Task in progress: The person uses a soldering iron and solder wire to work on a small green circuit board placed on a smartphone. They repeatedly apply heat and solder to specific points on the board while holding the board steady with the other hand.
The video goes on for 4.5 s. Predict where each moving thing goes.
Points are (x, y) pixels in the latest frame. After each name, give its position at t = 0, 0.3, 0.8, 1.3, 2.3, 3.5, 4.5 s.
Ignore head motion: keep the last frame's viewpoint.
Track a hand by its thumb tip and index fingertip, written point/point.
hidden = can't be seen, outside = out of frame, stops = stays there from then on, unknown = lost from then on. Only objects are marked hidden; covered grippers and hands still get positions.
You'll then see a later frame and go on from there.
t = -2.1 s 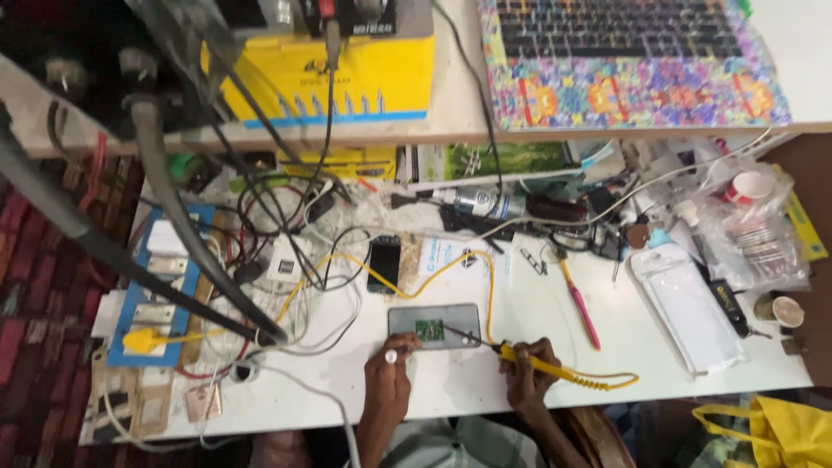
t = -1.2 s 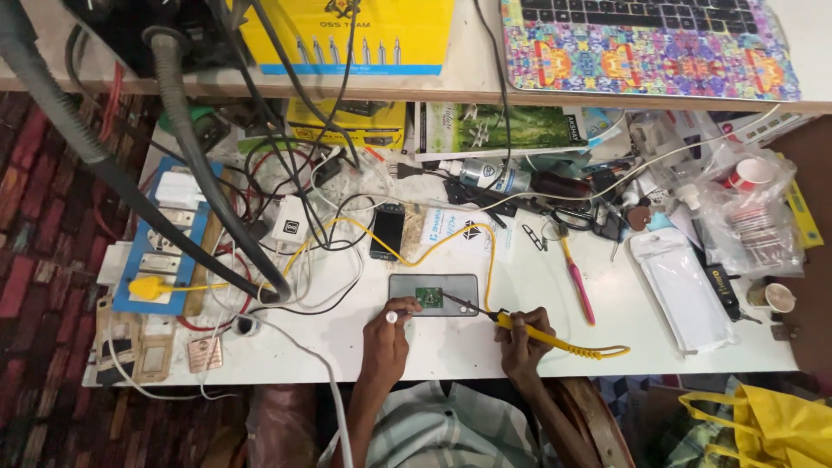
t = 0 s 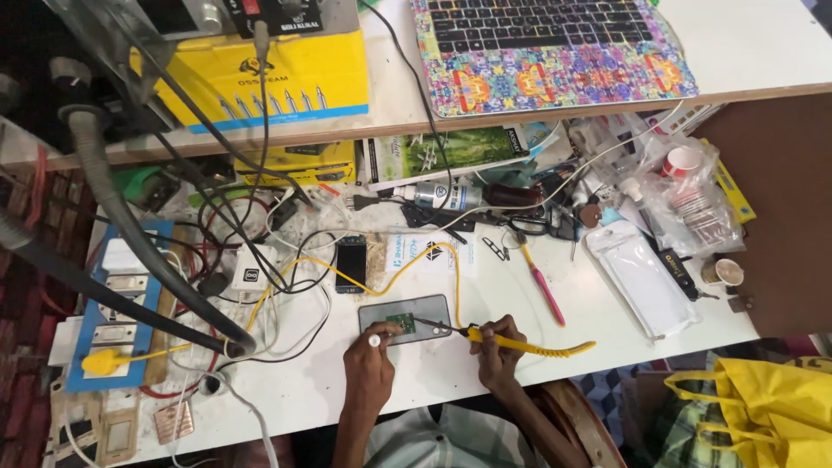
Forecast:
yellow soldering iron: (493, 339) (494, 339) (490, 336) (491, 335) (495, 338) (515, 334) (502, 329)
right hand: (489, 326)/(488, 336) (491, 325)/(491, 333) (488, 321)/(487, 332) (486, 325)/(488, 338) (489, 325)/(488, 335) (513, 324)/(517, 328) (497, 323)/(504, 334)

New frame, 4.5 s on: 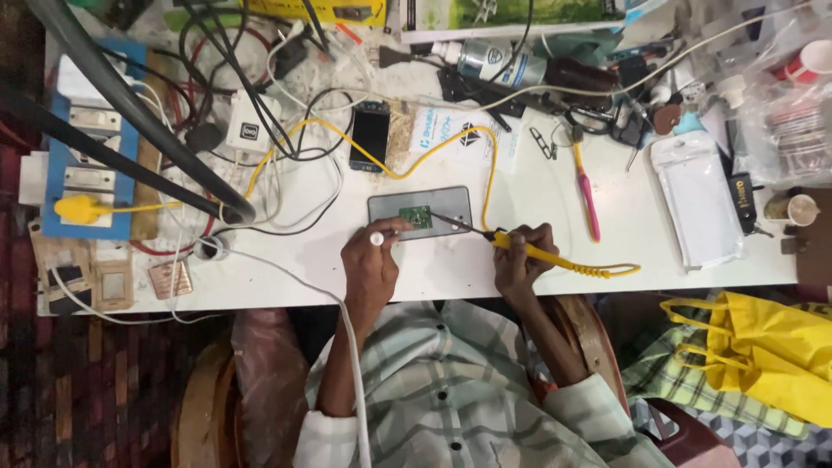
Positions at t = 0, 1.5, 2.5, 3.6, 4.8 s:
yellow soldering iron: (520, 246) (517, 247) (517, 247) (517, 249) (487, 203)
right hand: (516, 239)/(521, 252) (523, 236)/(522, 243) (523, 238)/(522, 247) (521, 236)/(519, 245) (460, 197)/(476, 214)

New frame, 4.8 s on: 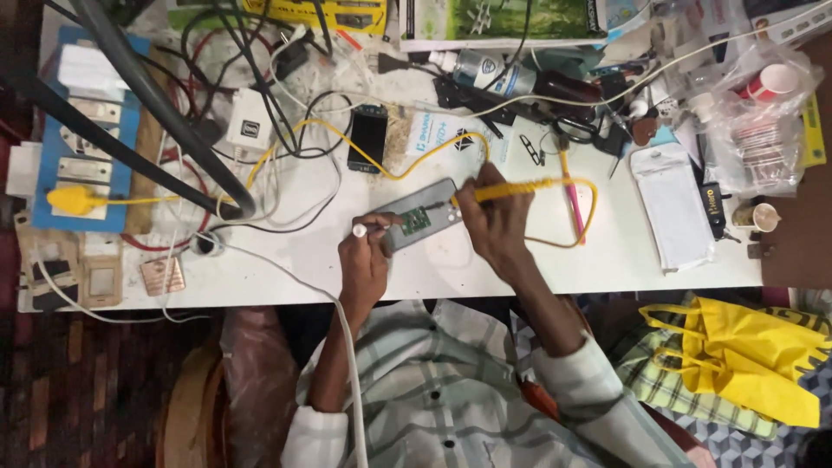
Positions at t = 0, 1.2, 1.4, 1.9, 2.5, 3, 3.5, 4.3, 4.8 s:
yellow soldering iron: (489, 192) (510, 240) (509, 234) (506, 229) (532, 229) (525, 234) (514, 234) outside outside
thin white-capped screwdriver: (361, 230) (382, 233) (387, 247) (378, 214) (376, 226) (365, 214) (368, 222) (370, 224) (365, 218)
left hand: (372, 229)/(382, 223) (376, 249)/(392, 225) (383, 243)/(396, 221) (382, 221)/(391, 207) (387, 230)/(390, 220) (378, 213)/(381, 212) (384, 220)/(388, 215) (385, 223)/(385, 207) (382, 221)/(384, 217)
right hand: (463, 186)/(477, 203) (489, 220)/(496, 238) (494, 213)/(498, 232) (486, 215)/(485, 210) (547, 219)/(541, 225) (541, 225)/(527, 228) (525, 222)/(516, 230) outside outside

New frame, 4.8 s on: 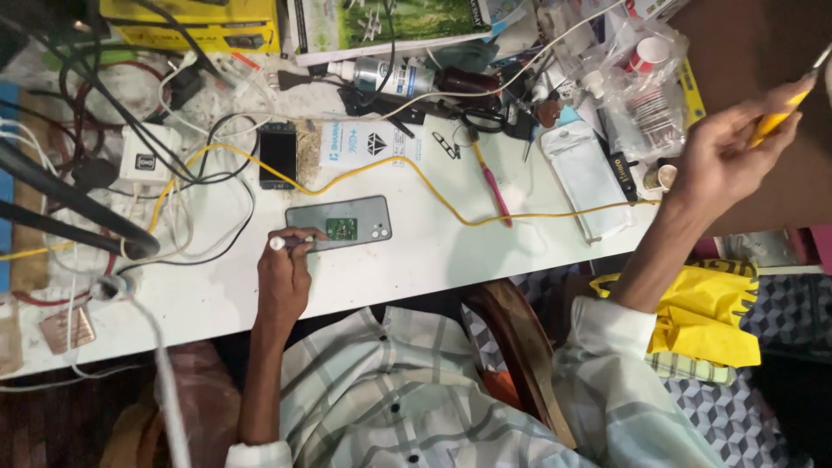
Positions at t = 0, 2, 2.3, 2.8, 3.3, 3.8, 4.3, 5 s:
yellow soldering iron: (775, 117) hidden hidden (598, 170) (464, 223) (444, 233) stops

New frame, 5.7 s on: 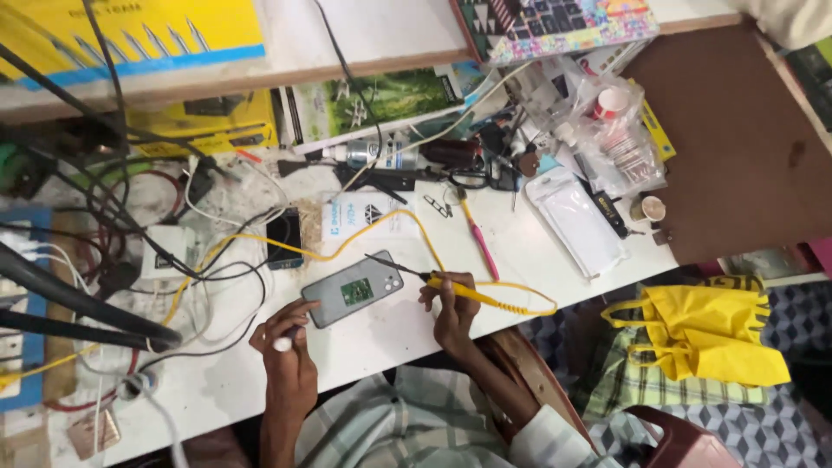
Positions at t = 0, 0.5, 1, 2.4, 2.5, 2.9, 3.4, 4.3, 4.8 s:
grey smartphone: (354, 289) (349, 291) (335, 293) (350, 295) stops
small green circuit board: (356, 292) (356, 292) (356, 292) (350, 299) (350, 301) (339, 297) stops
thin white-capped screwdriver: (285, 342) (319, 328) (308, 355) (340, 324) (339, 324) (296, 292) (308, 296) (303, 303) (318, 314)
left hand: (302, 331)/(306, 319) (307, 333)/(319, 311) (301, 348)/(311, 327) (347, 313)/(345, 286) (348, 312)/(343, 285) (314, 307)/(291, 286) (310, 297)/(314, 291) (304, 302)/(307, 294) (319, 313)/(322, 299)

